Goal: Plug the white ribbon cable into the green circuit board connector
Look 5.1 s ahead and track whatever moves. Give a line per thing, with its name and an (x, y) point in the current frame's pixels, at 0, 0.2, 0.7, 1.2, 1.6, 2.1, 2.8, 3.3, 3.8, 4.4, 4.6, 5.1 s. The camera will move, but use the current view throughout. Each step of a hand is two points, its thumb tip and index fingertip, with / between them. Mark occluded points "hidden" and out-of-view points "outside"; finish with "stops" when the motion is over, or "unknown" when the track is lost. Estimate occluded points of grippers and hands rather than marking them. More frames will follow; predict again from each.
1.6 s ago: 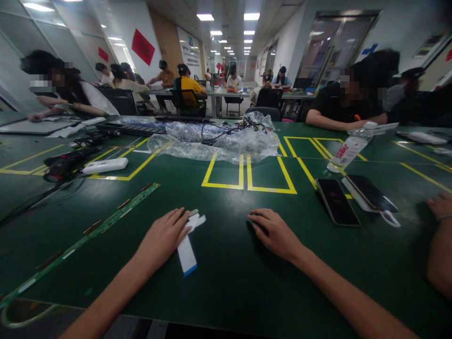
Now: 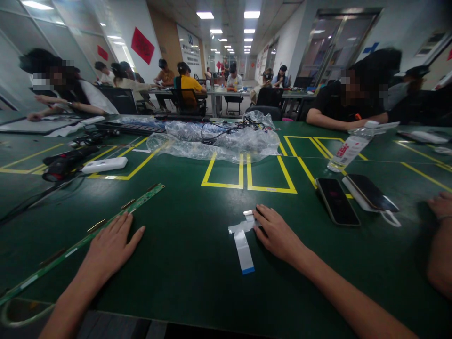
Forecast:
white ribbon cable with blue tip: (242, 245) (243, 246) (248, 251) (242, 248) (240, 246) (241, 246) (237, 253) (157, 238) (154, 236) (223, 252) (245, 251) (245, 250)
long green circuit board: (95, 235) (118, 238) (225, 211) (223, 211) (223, 211) (224, 212) (218, 218) (113, 243) (98, 244) (101, 238) stops
left hand: (139, 230)/(132, 215) (167, 237)/(161, 216) (252, 233)/(253, 213) (244, 217)/(244, 215) (243, 216)/(244, 215) (243, 215)/(243, 218) (242, 228)/(246, 216) (155, 225)/(149, 214) (147, 226)/(130, 213) (226, 233)/(230, 217) (247, 231)/(249, 216) (247, 230)/(248, 216)

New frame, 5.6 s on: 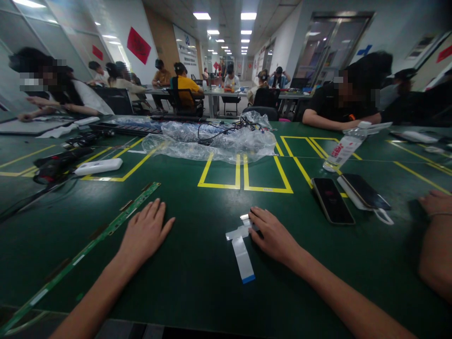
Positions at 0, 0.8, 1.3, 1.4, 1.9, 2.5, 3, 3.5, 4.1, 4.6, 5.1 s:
white ribbon cable with blue tip: (241, 250) (241, 254) (242, 252) (241, 253) (239, 251) (236, 250) (236, 250) (228, 254) (131, 239) (155, 241) (240, 247)
long green circuit board: (96, 240) (191, 222) (210, 219) (209, 219) (207, 219) (207, 222) (206, 222) (199, 224) (77, 254) (74, 245) (74, 245)
left hand: (173, 219)/(164, 204) (220, 231)/(225, 216) (236, 221)/(240, 217) (235, 220)/(239, 216) (233, 220)/(238, 217) (233, 220)/(237, 220) (234, 218)/(238, 218) (228, 237)/(233, 218) (120, 228)/(114, 219) (151, 226)/(147, 215) (239, 226)/(239, 213)
right hand: (251, 231)/(247, 213) (248, 233)/(244, 215) (243, 237)/(242, 213) (244, 236)/(241, 212) (248, 232)/(243, 213) stops

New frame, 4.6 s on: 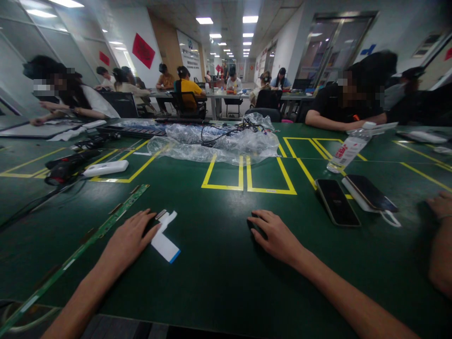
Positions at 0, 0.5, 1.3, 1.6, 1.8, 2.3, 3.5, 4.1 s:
white ribbon cable with blue tip: (161, 241) (245, 247) (246, 246) (244, 247) (245, 247) (246, 247) (245, 247) (238, 249)
long green circuit board: (86, 244) (86, 244) (94, 243) (103, 241) (109, 240) (205, 216) (211, 227) (213, 221)
left hand: (158, 226)/(154, 215) (243, 227)/(244, 214) (139, 225)/(124, 220) unknown

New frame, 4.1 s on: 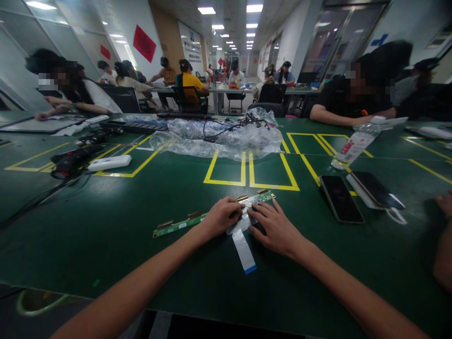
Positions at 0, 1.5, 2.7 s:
white ribbon cable with blue tip: (241, 243) (176, 233) (161, 229)
long green circuit board: (216, 214) (140, 231) (114, 234)
left hand: (238, 215)/(243, 216) (175, 216)/(176, 204) (147, 214)/(146, 207)
right hand: (250, 228)/(246, 211) (260, 224)/(253, 216) (260, 225)/(253, 218)

